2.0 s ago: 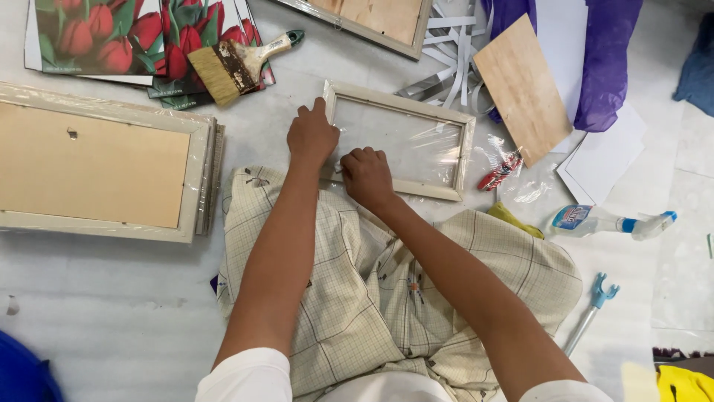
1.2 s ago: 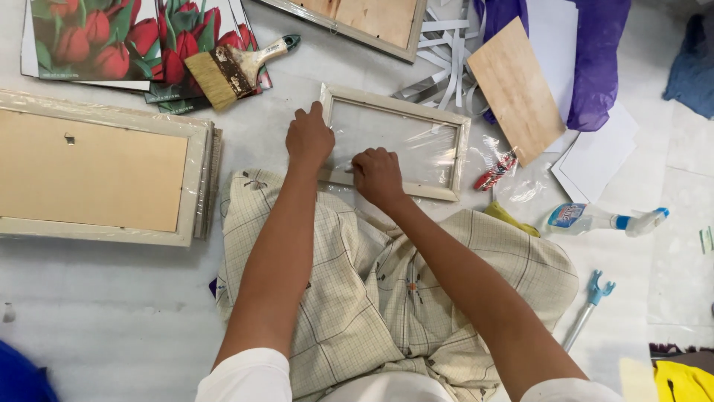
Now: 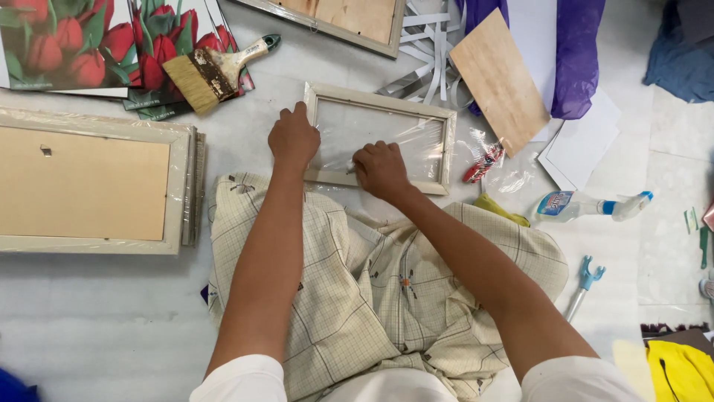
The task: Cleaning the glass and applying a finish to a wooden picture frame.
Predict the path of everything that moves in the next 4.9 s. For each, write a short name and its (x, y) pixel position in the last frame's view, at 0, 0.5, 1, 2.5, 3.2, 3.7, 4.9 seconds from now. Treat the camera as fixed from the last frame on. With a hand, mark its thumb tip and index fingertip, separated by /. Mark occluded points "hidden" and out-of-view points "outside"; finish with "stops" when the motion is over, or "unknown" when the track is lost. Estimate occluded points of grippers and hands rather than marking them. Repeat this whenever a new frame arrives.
small white tissue wad: (351, 169) (361, 110) (366, 159) (383, 125) (389, 129) stops
plastic-wrapped cream picture frame with glass, no backing: (377, 138) (378, 138) (380, 138) (377, 139) (377, 130) (370, 120) (360, 132)
left hand: (309, 128)/(302, 116) (310, 128)/(302, 117) (311, 126)/(304, 114) (310, 124)/(302, 111) (377, 125)/(380, 124) (384, 126)/(382, 126) (384, 123)/(382, 125)
right hand: (358, 165)/(357, 161) (367, 112)/(367, 110) (370, 160)/(369, 157) (386, 143)/(386, 118) (410, 160)/(406, 150) (399, 159)/(398, 158) (394, 168)/(391, 165)

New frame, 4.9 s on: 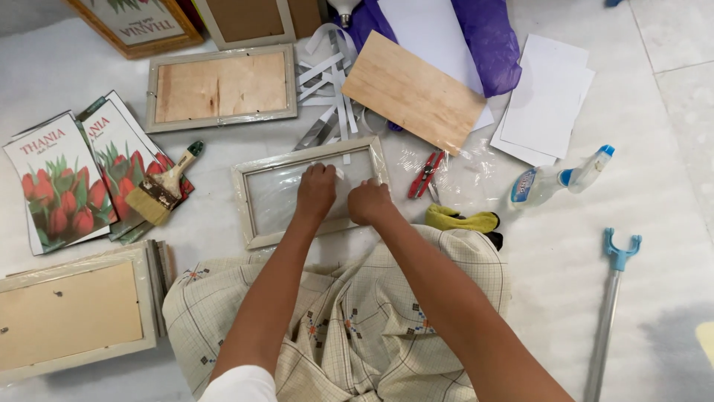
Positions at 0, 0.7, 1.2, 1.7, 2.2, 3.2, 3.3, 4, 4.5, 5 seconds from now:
small white tissue wad: (339, 173) (344, 189) (348, 201) (359, 201) hidden hidden hidden hidden (378, 201) hidden
left hand: (330, 173)/(330, 177) (341, 200)/(340, 200) (339, 201)/(339, 203) (352, 201)/(350, 203) (351, 158)/(351, 160) (363, 160)/(365, 161) (365, 175)/(368, 175) (373, 157)/(369, 158) (367, 203)/(369, 200) (353, 158)/(354, 158)
right hand: (359, 209)/(361, 205) (349, 202)/(354, 199) (389, 199)/(380, 136) (394, 205)/(378, 144) (386, 174)/(378, 152) stops

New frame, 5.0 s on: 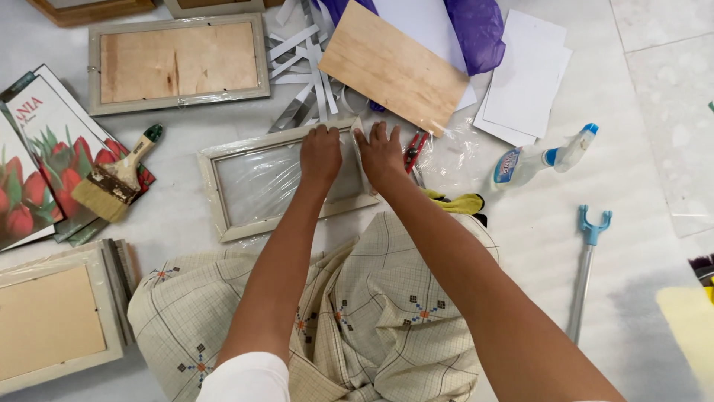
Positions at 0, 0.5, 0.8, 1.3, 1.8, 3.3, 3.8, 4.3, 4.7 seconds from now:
small white tissue wad: hidden hidden hidden (324, 167) (321, 186) (298, 174) (291, 184) hidden hidden
left hand: (331, 139)/(332, 139) (325, 189)/(329, 190) (326, 174)/(327, 173) (312, 163)/(315, 164) (313, 182)/(311, 188) (288, 172)/(290, 171) (279, 185)/(281, 183) (271, 168)/(272, 166) (272, 207)/(271, 206)
right hand: (370, 158)/(356, 130) (365, 157)/(352, 132) (370, 157)/(355, 131) (364, 152)/(353, 131) (365, 153)/(353, 131) (363, 151)/(355, 130) (364, 151)/(353, 131) (366, 159)/(354, 127) (358, 174)/(371, 111)

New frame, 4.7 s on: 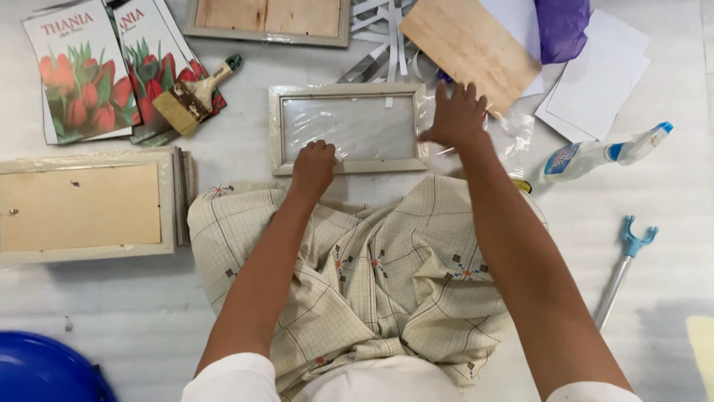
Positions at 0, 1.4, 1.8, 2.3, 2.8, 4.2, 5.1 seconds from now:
small white tissue wad: hidden hidden hidden (329, 124) hidden (321, 172) (298, 142)
plastic-wrapped cream picture frame with glass, no backing: (349, 128) (180, 69) (336, 116) (346, 120) (354, 135) (356, 133) (346, 122)
left hand: (329, 158)/(328, 157) (335, 136)/(330, 138) (331, 126)/(327, 128) (320, 124)/(317, 122) (304, 161)/(301, 163) (312, 171)/(313, 167) (287, 141)/(278, 132)
right hand: (419, 140)/(444, 84) (158, 246)/(146, 217) (367, 182)/(364, 153) (373, 186)/(377, 154) (378, 183)/(376, 165) (379, 192)/(379, 166) (308, 140)/(306, 136)

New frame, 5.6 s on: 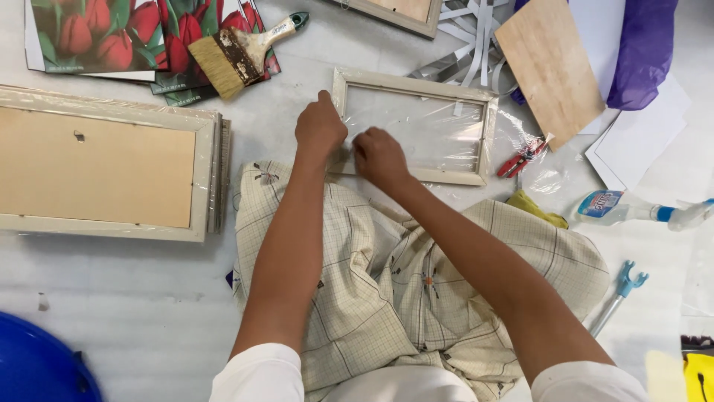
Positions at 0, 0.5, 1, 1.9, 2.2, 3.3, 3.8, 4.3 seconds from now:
small white tissue wad: (355, 147) (349, 98) (353, 147) hidden hidden (375, 118) (379, 135) (389, 113)
left hand: (334, 125)/(324, 105) (337, 126)/(329, 106) (341, 125)/(330, 104) (343, 124)/(334, 103) (342, 126)/(333, 101) (348, 123)/(333, 105) stops
right hand: (357, 148)/(358, 145) (358, 104)/(358, 101) (360, 148)/(359, 144) (358, 122)/(357, 120) (355, 157)/(353, 152) (380, 119)/(378, 119) (389, 135)/(383, 135) (397, 111)/(394, 111)

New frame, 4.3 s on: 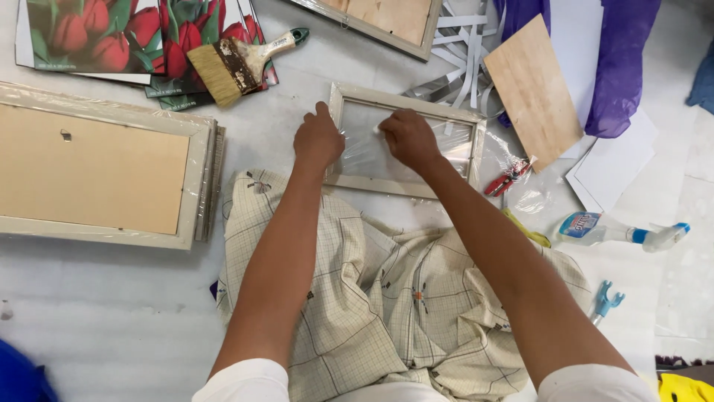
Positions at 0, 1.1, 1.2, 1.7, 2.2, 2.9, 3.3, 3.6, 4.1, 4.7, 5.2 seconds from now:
small white tissue wad: (378, 131) (391, 122) (390, 126) (391, 161) (399, 134) (407, 185) (409, 172) (423, 131) (416, 185) (434, 139) (427, 193)
plastic-wrapped cream picture frame with glass, no backing: (404, 143) (401, 142) (399, 143) (398, 144) (399, 144) (396, 152) (392, 148) (399, 155) (400, 153) (409, 158) (410, 155)
left hand: (338, 135)/(322, 117) (336, 134)/(320, 116) (335, 135)/(320, 117) (331, 134)/(317, 117) (332, 134)/(316, 117) (396, 181)/(404, 172) (400, 166)/(400, 168) (415, 129)/(417, 128) (407, 182)/(408, 181) (426, 138)/(430, 138) (425, 188)/(422, 185)
right hand: (386, 129)/(384, 129) (398, 123)/(395, 121) (398, 129)/(394, 128) (396, 159)/(394, 159) (405, 137)/(402, 137) (429, 216)/(427, 201) (409, 220)/(413, 211) (408, 224)/(413, 220) (401, 226)/(404, 220) stops

